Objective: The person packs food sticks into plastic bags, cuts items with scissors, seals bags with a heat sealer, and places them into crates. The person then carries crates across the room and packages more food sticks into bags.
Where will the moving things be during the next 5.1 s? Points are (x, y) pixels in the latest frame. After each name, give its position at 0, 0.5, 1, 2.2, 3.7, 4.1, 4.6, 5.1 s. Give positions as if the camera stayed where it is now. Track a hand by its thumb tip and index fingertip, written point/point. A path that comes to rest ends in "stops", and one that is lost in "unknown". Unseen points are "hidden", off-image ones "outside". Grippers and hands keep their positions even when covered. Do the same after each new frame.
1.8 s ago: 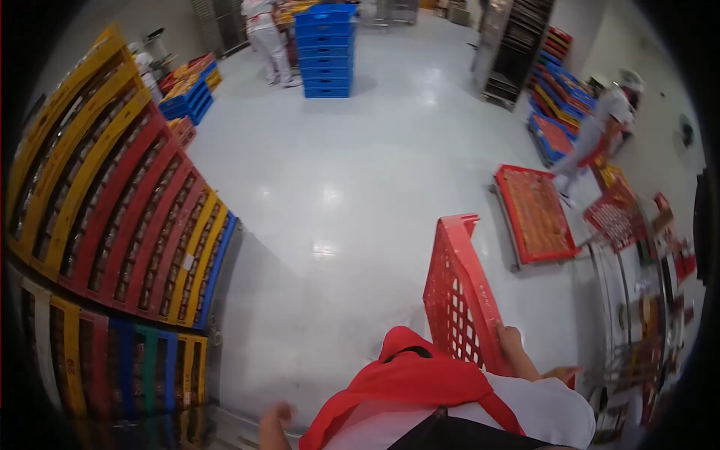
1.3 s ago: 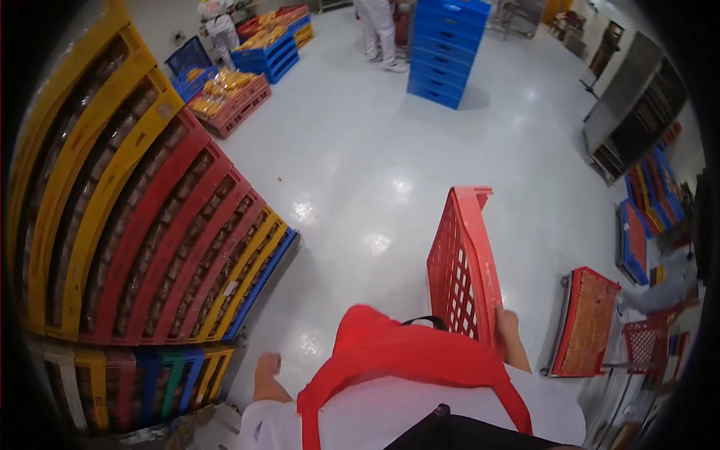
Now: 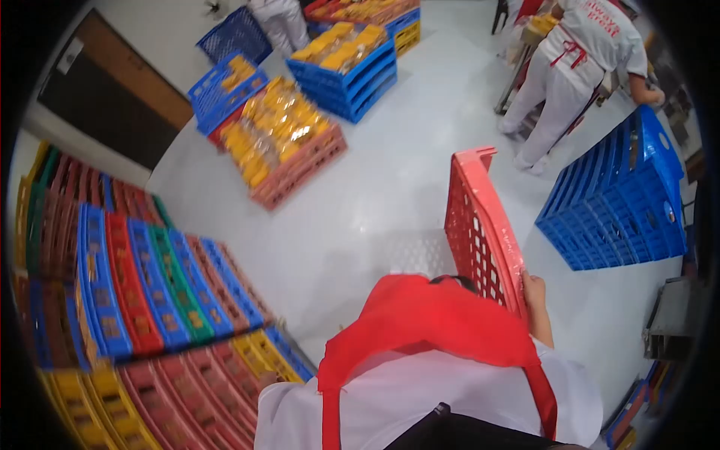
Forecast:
empty red plastic crate: (481, 234) (461, 101) (451, 32) outside outside outside outside outside
left hand: (277, 365)/(280, 367) (322, 102)/(324, 108) (319, 96)/(320, 101) outside outside outside outside outside
right hand: (524, 269)/(525, 288) (497, 124)/(501, 142) (475, 41)/(477, 50) outside outside outside outside outside

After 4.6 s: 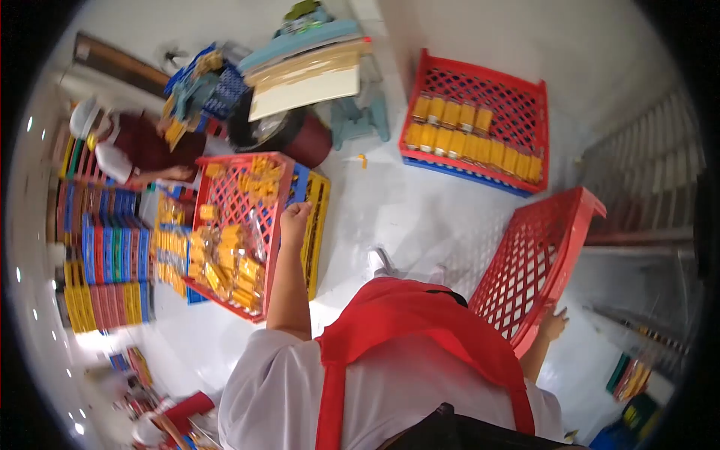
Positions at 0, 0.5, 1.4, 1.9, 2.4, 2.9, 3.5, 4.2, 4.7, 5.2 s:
empty red plastic crate: (531, 270) (411, 197) hidden hidden hidden hidden hidden hidden hidden hidden
clear bag of yellow food sticks: hidden hidden (249, 185) (211, 164) (169, 116) (169, 85) (204, 87) (204, 73) (256, 76) (263, 78)
left hand: (307, 198)/(310, 205) (299, 153)/(316, 152) (242, 194)/(235, 188) (202, 167)/(207, 167) (150, 127)/(154, 124) (168, 91)/(160, 95) (195, 87)/(199, 78) (195, 74)/(194, 71) (251, 75)/(243, 72) (248, 74)/(248, 73)
right hand: (556, 300)/(566, 304) (315, 149)/(317, 127) (283, 96)/(286, 98) (238, 112)/(241, 113) (185, 103)/(181, 116) (184, 77)/(182, 78) (186, 85)/(191, 91) (203, 66)/(204, 59) (257, 71)/(259, 64) (260, 63)/(260, 64)

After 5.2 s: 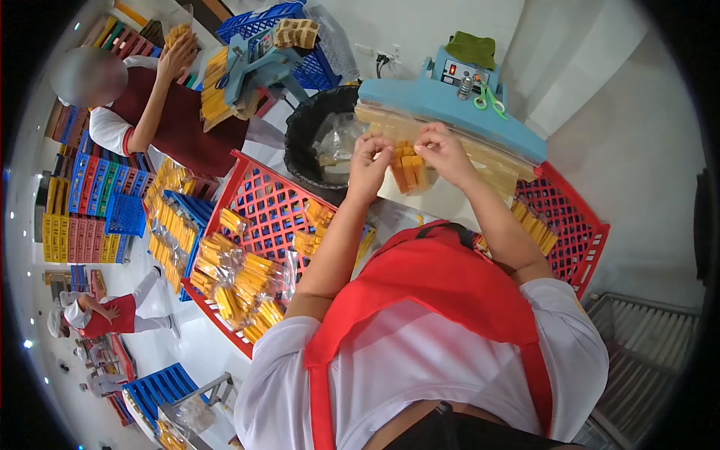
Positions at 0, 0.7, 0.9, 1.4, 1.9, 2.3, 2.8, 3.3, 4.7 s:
clear bag of yellow food sticks: (407, 165) (417, 166) (421, 166) (455, 174) (451, 178) (386, 144) (374, 135) (365, 136) (367, 140)
left hand: (386, 145)/(386, 141) (404, 135)/(412, 131) (419, 137)/(428, 132) (453, 145)/(460, 135) (446, 149)/(445, 146) (392, 122)/(392, 119) (371, 153)/(364, 136) (351, 150)/(344, 139) (221, 90)/(231, 91)
right hand: (418, 145)/(415, 143) (428, 130)/(433, 127) (432, 130)/(435, 121) (457, 142)/(454, 138) (461, 151)/(461, 157) (409, 127)/(409, 130) (385, 133)/(393, 128) (379, 131)/(383, 126) (327, 135)/(301, 148)

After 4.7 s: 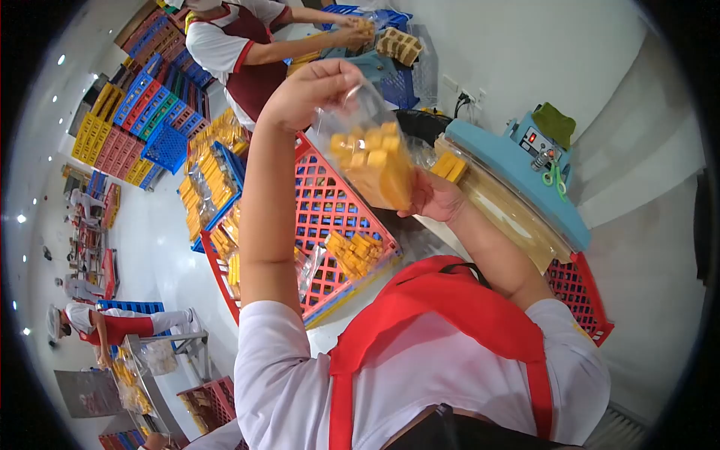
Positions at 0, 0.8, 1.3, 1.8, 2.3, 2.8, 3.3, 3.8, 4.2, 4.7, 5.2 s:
clear bag of yellow food sticks: (371, 155) (407, 103) (441, 117) (465, 130) (459, 137) (385, 106) (360, 89) (348, 68) (351, 64) (350, 67) (344, 73)
green-handled scissors: (555, 175) (555, 175) (555, 175) (555, 175) (555, 175) (555, 175) (556, 179) (478, 148) (424, 136) (411, 138) (406, 132)
left hand: (353, 82)/(360, 87) (440, 142)/(365, 70) (459, 153)/(398, 78) (468, 156)/(436, 84) (424, 141)/(458, 129) (346, 108)/(368, 86) (333, 88)/(342, 70) (310, 71)/(332, 50) (319, 66)/(338, 49) (321, 69)/(343, 53) (319, 73)/(338, 58)
right hand: (423, 164)/(393, 165) (464, 134)/(436, 133) (462, 148)/(429, 148) (468, 162)/(480, 105) (456, 165)/(480, 132) (551, 173)/(558, 170) (555, 175)/(558, 159) (493, 173)/(483, 132) (439, 157)/(426, 125) (420, 160)/(411, 129) (419, 152)/(408, 129)

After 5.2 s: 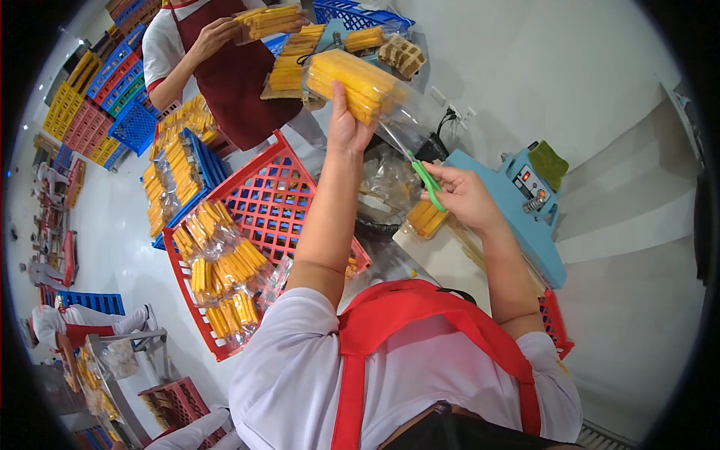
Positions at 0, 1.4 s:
clear bag of yellow food sticks: (360, 88) (326, 89)
green-handled scissors: (421, 172) (545, 169)
left hand: (332, 83)/(355, 69) (297, 83)/(319, 70)
right hand: (432, 197)/(422, 168) (523, 184)/(521, 161)

